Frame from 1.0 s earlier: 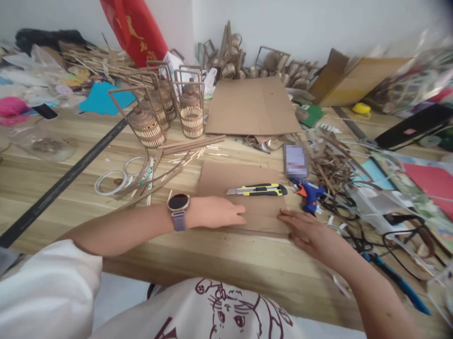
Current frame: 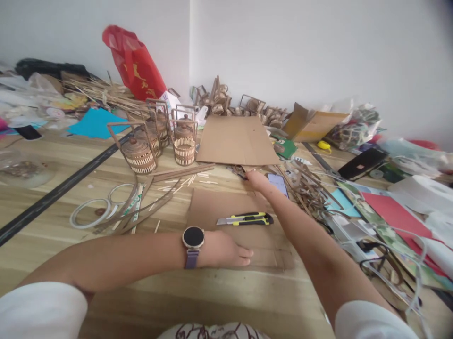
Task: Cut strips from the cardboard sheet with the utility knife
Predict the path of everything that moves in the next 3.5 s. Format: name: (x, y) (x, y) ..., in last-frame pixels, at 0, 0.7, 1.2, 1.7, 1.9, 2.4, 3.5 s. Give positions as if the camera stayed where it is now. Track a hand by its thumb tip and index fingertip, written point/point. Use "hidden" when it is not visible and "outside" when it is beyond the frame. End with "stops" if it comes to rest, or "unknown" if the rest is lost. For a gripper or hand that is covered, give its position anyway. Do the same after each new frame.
black pen: (241, 174) (294, 290) (271, 285) (323, 286) (343, 307) (221, 283) (216, 279)
left hand: (231, 255)/(244, 269) (231, 247)/(252, 258) unknown
right hand: (240, 184)/(242, 178) (265, 275)/(268, 279) (244, 273)/(245, 278) (293, 271)/(296, 279) (308, 277)/(312, 284) (205, 274)/(199, 271) (204, 269)/(200, 269)

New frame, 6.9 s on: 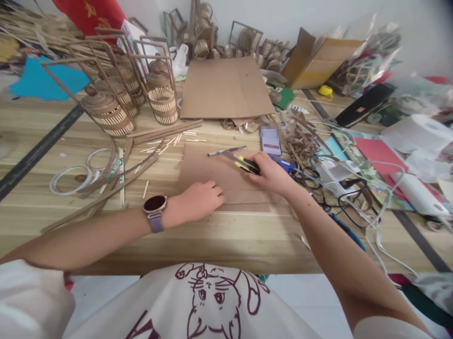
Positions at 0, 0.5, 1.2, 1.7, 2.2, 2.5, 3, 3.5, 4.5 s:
yellow and black utility knife: (246, 165) (265, 194) (262, 203) (244, 205) (210, 185) (205, 185) (201, 185) (199, 185) (195, 186)
small cardboard sheet: (226, 178) (226, 178) (223, 175) (219, 169) stops
wide cardboard strip: (228, 196) (223, 161) (217, 154) stops
left hand: (213, 201)/(217, 201) (210, 164)/(213, 166) (197, 200)/(206, 189) (186, 178)/(193, 174) (207, 171)/(209, 156) unknown
right hand: (246, 174)/(245, 165) (260, 192)/(261, 193) (257, 199)/(256, 203) (241, 207)/(238, 205) (214, 192)/(219, 192) (212, 192)/(217, 193) (212, 192)/(218, 192) (211, 192)/(217, 192) (224, 192)/(216, 190)

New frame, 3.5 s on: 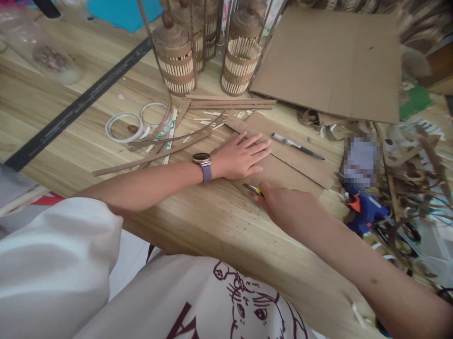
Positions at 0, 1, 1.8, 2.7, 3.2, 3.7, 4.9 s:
yellow and black utility knife: (259, 192) (253, 191) (251, 191) (254, 191) (256, 194) (259, 196) (283, 219)
right hand: (257, 197)/(263, 199) (275, 205)/(263, 196) (272, 202)/(260, 195) (277, 203)/(265, 199) (274, 203)/(266, 202) (268, 204)/(267, 204) (307, 227)/(289, 221)

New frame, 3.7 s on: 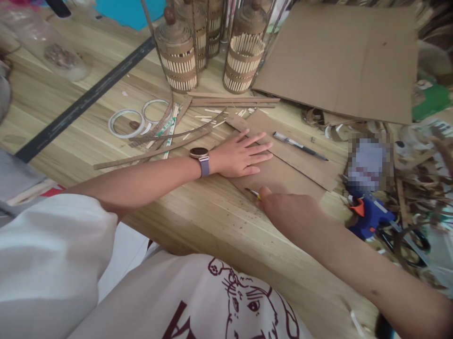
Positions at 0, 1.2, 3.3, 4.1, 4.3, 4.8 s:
yellow and black utility knife: (258, 196) (282, 220) (310, 249) (291, 218) (264, 197) (255, 193)
right hand: (267, 204)/(266, 204) (307, 229)/(288, 222) (316, 252)/(319, 255) (287, 222)/(290, 220) (261, 201)/(267, 203) (255, 198)/(261, 199)

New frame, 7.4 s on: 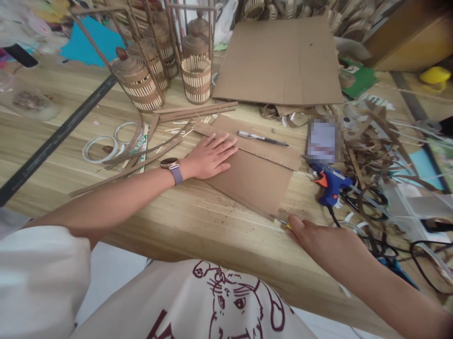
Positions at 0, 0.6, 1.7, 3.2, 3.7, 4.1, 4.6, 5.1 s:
yellow and black utility knife: (289, 227) (311, 237) (227, 191) (230, 195) (244, 200) (240, 197) (235, 195) (227, 194)
left hand: (229, 166)/(237, 149) (220, 154)/(222, 139) (238, 170)/(244, 151) (237, 175)/(249, 163) stops
right hand: (295, 228)/(297, 231) (305, 238)/(312, 240) (226, 195)/(234, 194) (246, 197)/(239, 197) (256, 201)/(250, 202) unknown

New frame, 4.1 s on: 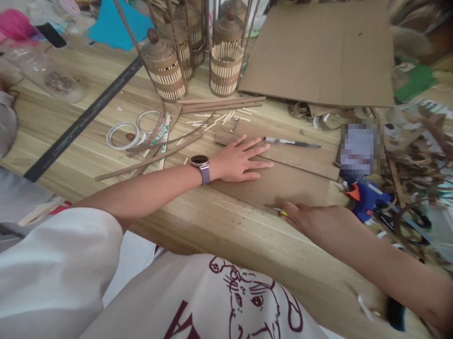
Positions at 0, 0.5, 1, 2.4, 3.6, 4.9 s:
yellow and black utility knife: (258, 200) (254, 197) (245, 195) (255, 198) (229, 187) (266, 201)

